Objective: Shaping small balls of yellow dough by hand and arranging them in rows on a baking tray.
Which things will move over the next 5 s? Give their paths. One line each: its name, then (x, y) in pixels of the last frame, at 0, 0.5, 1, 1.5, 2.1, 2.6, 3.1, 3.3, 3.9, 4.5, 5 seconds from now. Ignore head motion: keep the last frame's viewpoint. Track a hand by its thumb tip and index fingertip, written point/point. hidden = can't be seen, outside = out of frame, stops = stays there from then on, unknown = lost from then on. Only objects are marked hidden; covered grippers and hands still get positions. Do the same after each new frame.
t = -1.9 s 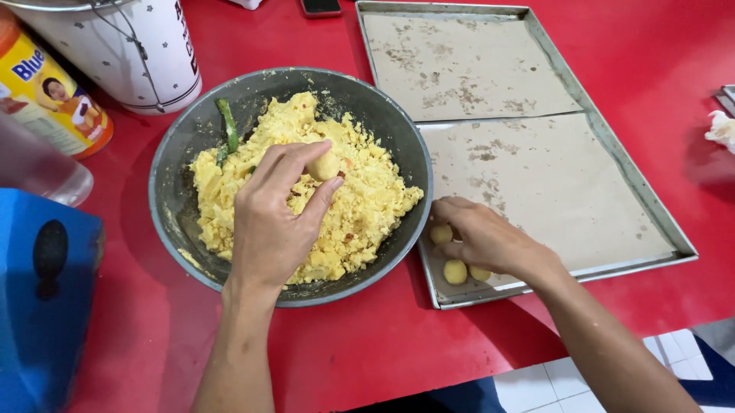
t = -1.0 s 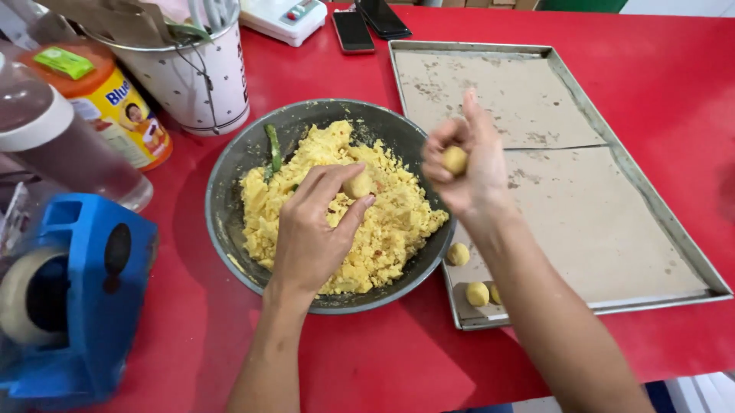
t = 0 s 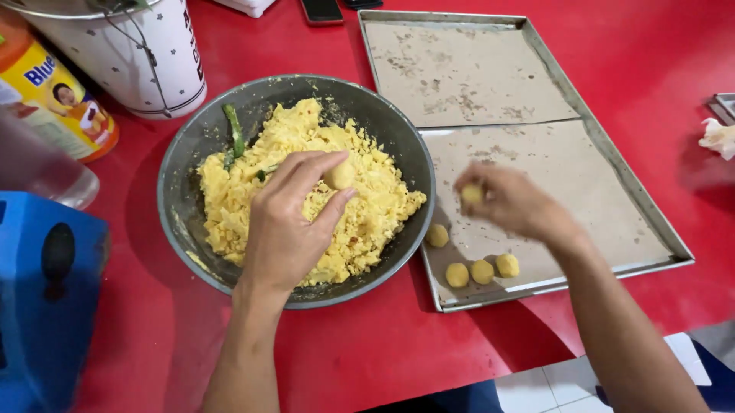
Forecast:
yellow dough ball: (340, 174) (346, 164) (358, 139) (368, 116) (342, 133) (361, 149) (374, 145) (367, 144) (484, 171) (477, 223) (476, 224)
yellow dough ball: (472, 195) (455, 236) stops
left hand: (347, 185)/(349, 147) (356, 181)/(333, 110) (303, 152)/(275, 101) (288, 147)/(288, 112) (285, 147)/(300, 125) (263, 145)/(281, 125) (265, 147)/(283, 128) (268, 147)/(285, 128) (279, 151)/(290, 137) (281, 149)/(288, 137) (277, 152)/(285, 141)
right hand: (467, 206)/(457, 191) (419, 118)/(396, 92) (351, 82)/(367, 147) (382, 64)/(341, 95) (331, 89)/(308, 105) (365, 73)/(312, 125) (368, 80)/(360, 140) (363, 74)/(326, 131) (480, 187)/(480, 164) (467, 261)/(444, 220) (450, 245)/(442, 215)

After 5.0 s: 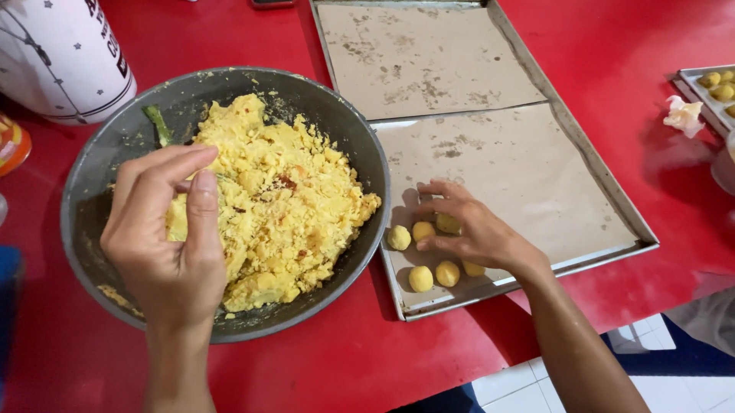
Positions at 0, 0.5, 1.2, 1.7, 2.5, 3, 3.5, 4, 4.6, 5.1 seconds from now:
yellow dough ball: (448, 223) (448, 223) (302, 203) (285, 197) (278, 184) (286, 187) (304, 165) (320, 146) (351, 145) (357, 145)
left hand: (200, 170)/(213, 155) (206, 165)/(214, 152) (304, 222)/(305, 179) (289, 213)/(290, 170) (281, 203)/(268, 164) (304, 199)/(280, 159) (224, 175)/(244, 154) stops
right hand: (421, 246)/(413, 214) (449, 245)/(432, 212) (320, 213)/(309, 182) (300, 203)/(299, 181) (308, 195)/(315, 184) (289, 130)/(257, 181) (293, 100)/(308, 171) (332, 80)/(284, 133) (345, 74)/(344, 149) (347, 80)/(349, 144)

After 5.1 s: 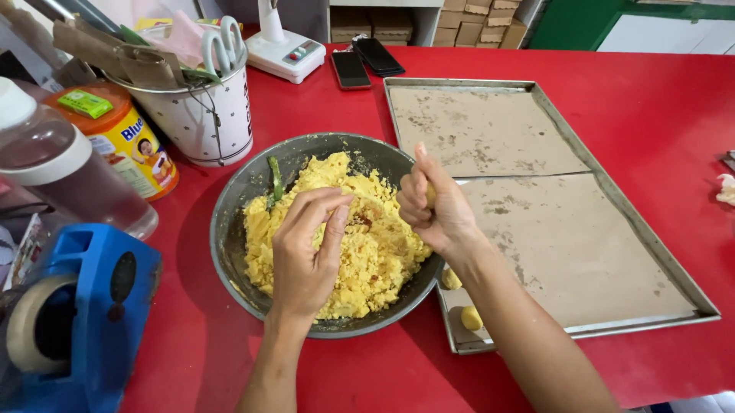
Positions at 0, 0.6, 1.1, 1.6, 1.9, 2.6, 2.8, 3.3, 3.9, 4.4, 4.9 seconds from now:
yellow dough ball: (430, 195) (417, 195) (413, 203) (403, 211) (404, 208) (409, 200) (410, 209) (421, 195) (402, 196) (410, 189) (420, 193)
left hand: (340, 205)/(355, 196) (319, 195)/(323, 186) (295, 204)/(302, 196) stops
right hand: (426, 148)/(424, 194) (416, 156)/(391, 193) (410, 151)/(405, 208) (393, 171)/(376, 196) (403, 157)/(387, 203) (419, 155)/(390, 201) (422, 156)/(390, 202) (427, 150)/(409, 195) (415, 154)/(382, 181) (410, 163)/(392, 170) (420, 150)/(408, 186)

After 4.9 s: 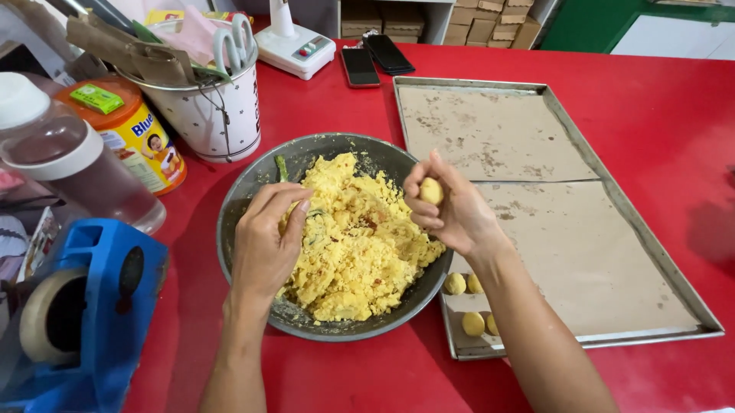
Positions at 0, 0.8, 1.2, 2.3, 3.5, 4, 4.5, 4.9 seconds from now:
yellow dough ball: (431, 192) (437, 181) (446, 200) (431, 210) (521, 252) (500, 277) stops
left hand: (304, 202)/(312, 197) (303, 202)/(312, 197) (303, 199)/(312, 195) (305, 200)/(312, 196) (299, 190)/(308, 184) stops
right hand: (432, 149)/(418, 185) (440, 157)/(418, 168) (451, 147)/(445, 194) (434, 156)/(425, 208) (509, 234)/(506, 248) (517, 298)/(497, 260) (504, 297)/(497, 254) (495, 300)/(501, 274)

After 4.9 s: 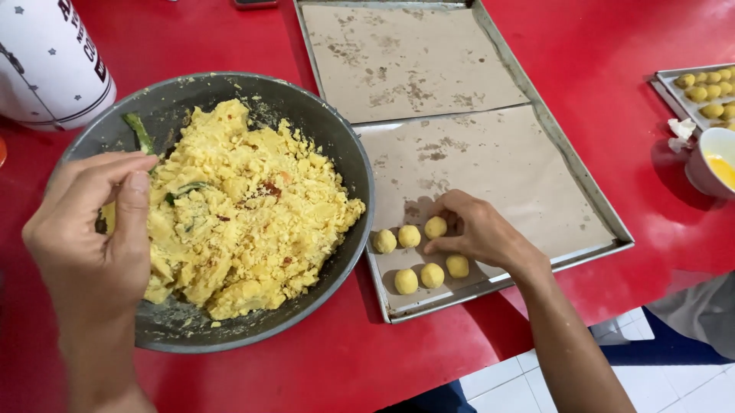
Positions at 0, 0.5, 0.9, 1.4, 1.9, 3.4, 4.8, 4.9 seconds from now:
right hand: (426, 253)/(430, 224) (431, 240)/(419, 210) (436, 244)/(426, 208) (428, 232)/(418, 217) (440, 243)/(416, 219) (419, 247)/(393, 216) (443, 241)/(431, 213) (449, 237)/(432, 212)

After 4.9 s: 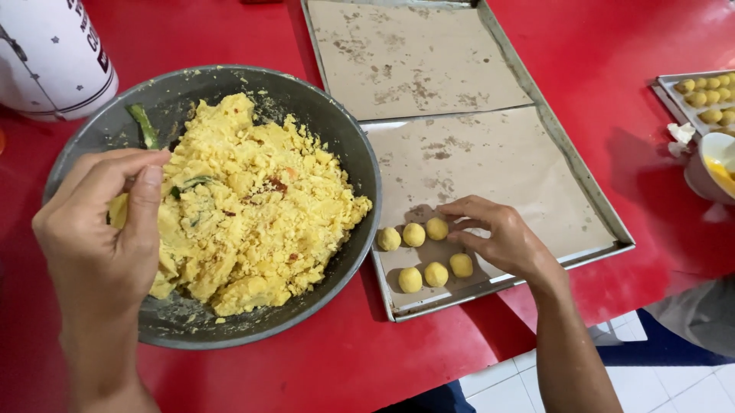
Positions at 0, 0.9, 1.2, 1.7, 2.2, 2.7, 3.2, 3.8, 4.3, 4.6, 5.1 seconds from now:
small green leaf piece: (192, 182) (192, 182) (192, 182) (192, 182) (192, 182) (194, 186) (196, 174) (206, 191) (205, 188) (208, 169) (207, 174)
left hand: (152, 164)/(163, 156) (144, 162)/(160, 156) (135, 168)/(147, 148) (61, 154)/(75, 126) (111, 168)/(118, 143) (138, 169)/(150, 155) (185, 188)/(196, 167) (177, 181)/(190, 188) (180, 183)/(194, 194) (201, 196)/(196, 192) (206, 193)/(201, 186)
right hand: (454, 237)/(438, 213) (441, 243)/(428, 209) (384, 229)/(369, 179) (240, 200)/(208, 185) (229, 187)/(223, 182) (215, 184)/(210, 184) (227, 176)/(222, 183) (225, 188)/(219, 191) (214, 195)/(215, 194) (224, 184)/(207, 173) (219, 173)/(205, 168)

